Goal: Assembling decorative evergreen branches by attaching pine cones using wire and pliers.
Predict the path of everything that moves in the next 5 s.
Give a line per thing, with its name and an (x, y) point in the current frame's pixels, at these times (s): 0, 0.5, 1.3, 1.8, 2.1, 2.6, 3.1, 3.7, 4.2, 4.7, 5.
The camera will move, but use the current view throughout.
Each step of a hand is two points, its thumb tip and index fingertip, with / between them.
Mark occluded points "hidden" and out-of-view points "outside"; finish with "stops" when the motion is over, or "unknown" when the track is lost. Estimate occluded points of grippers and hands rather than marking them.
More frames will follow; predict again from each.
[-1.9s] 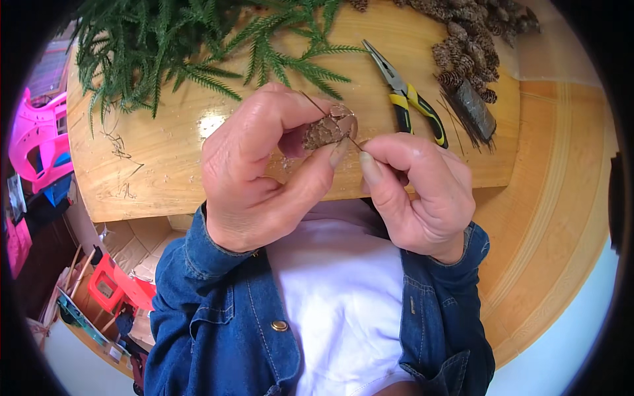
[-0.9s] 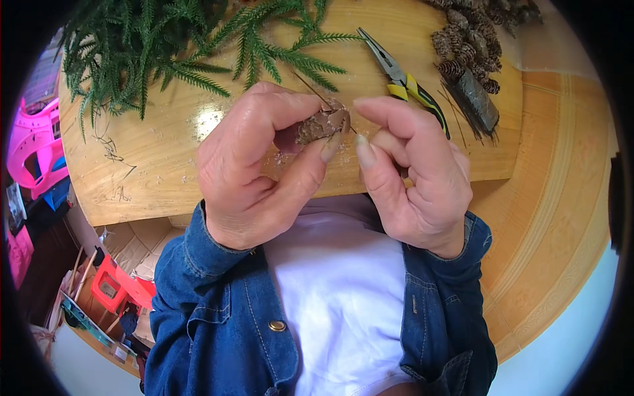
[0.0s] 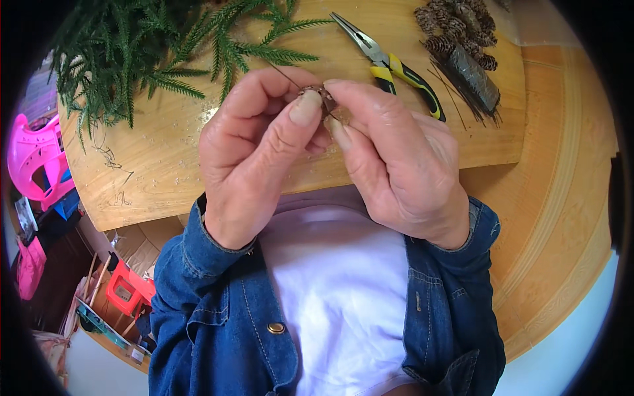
small brown pine cone: (319, 100) (352, 121) (353, 137) (375, 147) (386, 162) (387, 161) (375, 153) (370, 194) (350, 199) (344, 197) (336, 201)
thin brown wire: (330, 115) (368, 135) (377, 145) (383, 153) (392, 173) (399, 175) (386, 163) (386, 201) (360, 211) (359, 211) (348, 214)
left hand: (310, 108)/(317, 79) (329, 105)/(357, 92) (334, 109)/(363, 116) (377, 138)/(377, 131) (381, 147)/(391, 149) (378, 142)/(390, 139) (362, 130)/(379, 129) (364, 178)/(382, 179) (338, 188)/(360, 178) (343, 208)/(353, 179) (333, 210)/(339, 188)
right hand: (344, 130)/(333, 96) (385, 153)/(388, 139) (398, 156)/(395, 149) (406, 160)/(405, 157) (400, 153)/(401, 150) (418, 129)/(406, 111) (389, 173)/(401, 162) (425, 156)/(411, 178) (360, 173)/(358, 189) (363, 170)/(371, 183) (354, 179)/(358, 186)

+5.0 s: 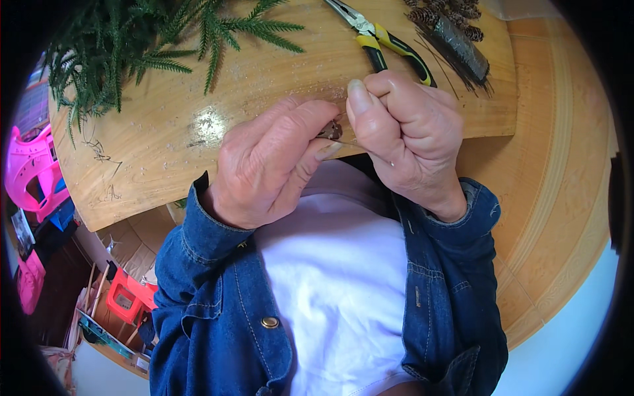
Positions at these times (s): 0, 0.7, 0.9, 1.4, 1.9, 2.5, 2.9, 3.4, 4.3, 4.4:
small brown pine cone: (330, 131) (300, 144) (296, 135) (286, 114) (281, 110) (294, 91) (318, 81) (313, 78) (336, 83) (339, 88)
thin brown wire: (346, 144) (323, 117) (311, 109) (281, 99) (286, 100) (306, 84) (324, 72) (351, 55) (355, 37) (362, 41)
left hand: (327, 144)/(333, 114) (280, 140)/(307, 135) (280, 137)/(299, 126) (259, 108)/(297, 92) (265, 99)/(301, 96) (293, 86)/(338, 89) (325, 102)/(348, 93) (327, 85)/(331, 47) (326, 103)/(335, 68) (328, 104)/(337, 69)
right hand: (349, 97)/(354, 109) (307, 128)/(324, 142) (294, 126)/(310, 136) (284, 109)/(280, 86) (305, 106)/(293, 84) (339, 107)/(349, 68) (380, 100)/(416, 79) (359, 70)/(381, 56) (350, 57)/(396, 70) (350, 57)/(396, 73)

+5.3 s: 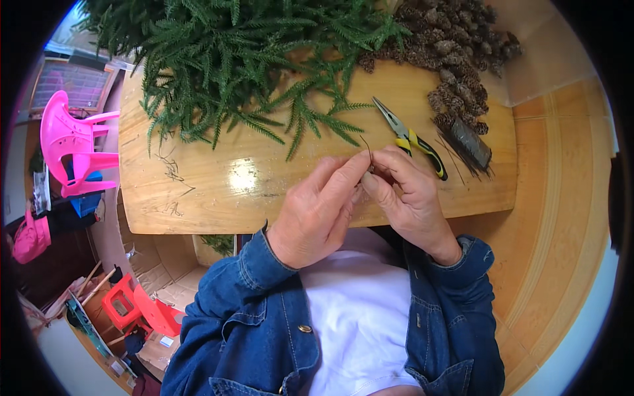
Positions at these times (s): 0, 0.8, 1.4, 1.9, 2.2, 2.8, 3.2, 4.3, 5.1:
small brown pine cone: (365, 178) (347, 192) (363, 194) (374, 181) (382, 170) (375, 165) (372, 169) (389, 167) (375, 171)
thin brown wire: (368, 149) (338, 180) (347, 180) (364, 160) (385, 153) (380, 149) (375, 154) (395, 148) (361, 161)
green evergreen sprig: (243, 117) (243, 117) (251, 115) (244, 99) (265, 118) (323, 153) (337, 161) (329, 155) (328, 153)
left hand: (351, 194)/(367, 157) (327, 171)/(329, 169) (274, 129)/(269, 114) (240, 120)/(255, 112) (245, 135)/(268, 125) (300, 164)/(322, 155) (336, 174)/(338, 154) (330, 166)/(329, 140) (337, 165)/(318, 124)
right hand: (365, 181)/(363, 156) (347, 199)/(345, 182) (362, 200)/(361, 186) (374, 190)/(371, 170) (385, 176)/(374, 156) (381, 169)/(367, 150) (373, 172)/(368, 159) (387, 172)/(388, 149) (371, 178)/(375, 160)

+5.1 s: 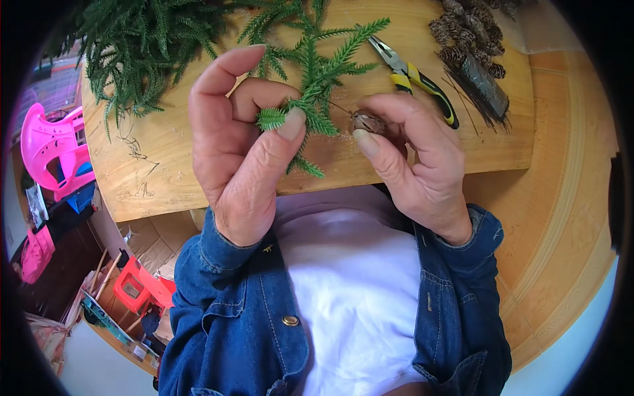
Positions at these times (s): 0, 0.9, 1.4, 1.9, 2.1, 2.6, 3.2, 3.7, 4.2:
small brown pine cone: (369, 124) (336, 113) (340, 109) (342, 115) (342, 116) (351, 124) (358, 126) (354, 128) (364, 127)
thin brown wire: (341, 108) hidden hidden (311, 84) (311, 85) (324, 94) (329, 96) (327, 103) (343, 104)
green evergreen sprig: (308, 99) (311, 108) (318, 101) (323, 107) (325, 106) (335, 112) (345, 113) (342, 118) (355, 118)
left hand: (288, 119)/(248, 51) (291, 125)/(258, 49) (292, 111)/(274, 72) (308, 111)/(313, 91) (311, 112)/(317, 95) (312, 130)/(324, 108) (319, 115)/(329, 109) (321, 122)/(333, 118) (339, 128)/(345, 117)
right hand: (362, 137)/(367, 104) (334, 130)/(337, 59) (341, 131)/(332, 75) (339, 134)/(332, 86) (338, 137)/(331, 89) (349, 142)/(344, 97) (357, 142)/(352, 99) (353, 145)/(349, 103) (363, 144)/(360, 103)

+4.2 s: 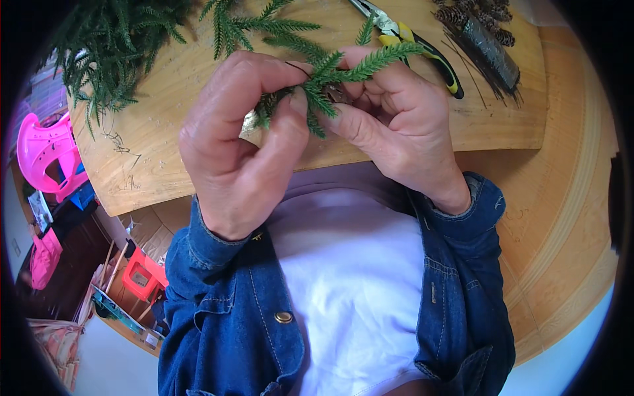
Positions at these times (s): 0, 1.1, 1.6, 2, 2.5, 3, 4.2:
small brown pine cone: (333, 96) hidden (326, 123) (312, 131) (298, 126) (275, 135) hidden
thin brown wire: (300, 68) (294, 62) (303, 73) (296, 73) (280, 79) (265, 85) hidden
green evergreen sprig: (315, 84) (318, 73) (321, 92) (298, 105) (280, 107) (277, 110) (285, 112)
left hand: (288, 101)/(297, 84) (306, 81)/(298, 73) (310, 94)/(302, 85) (299, 106)/(294, 91) (284, 103)/(283, 91) (272, 104)/(278, 77) (280, 119)/(279, 103)
right hand: (332, 119)/(324, 64) (329, 111)/(324, 59) (349, 52)/(365, 37) (320, 82)/(308, 66) (283, 78)/(290, 74) (282, 91)/(291, 80) (302, 82)/(319, 72)

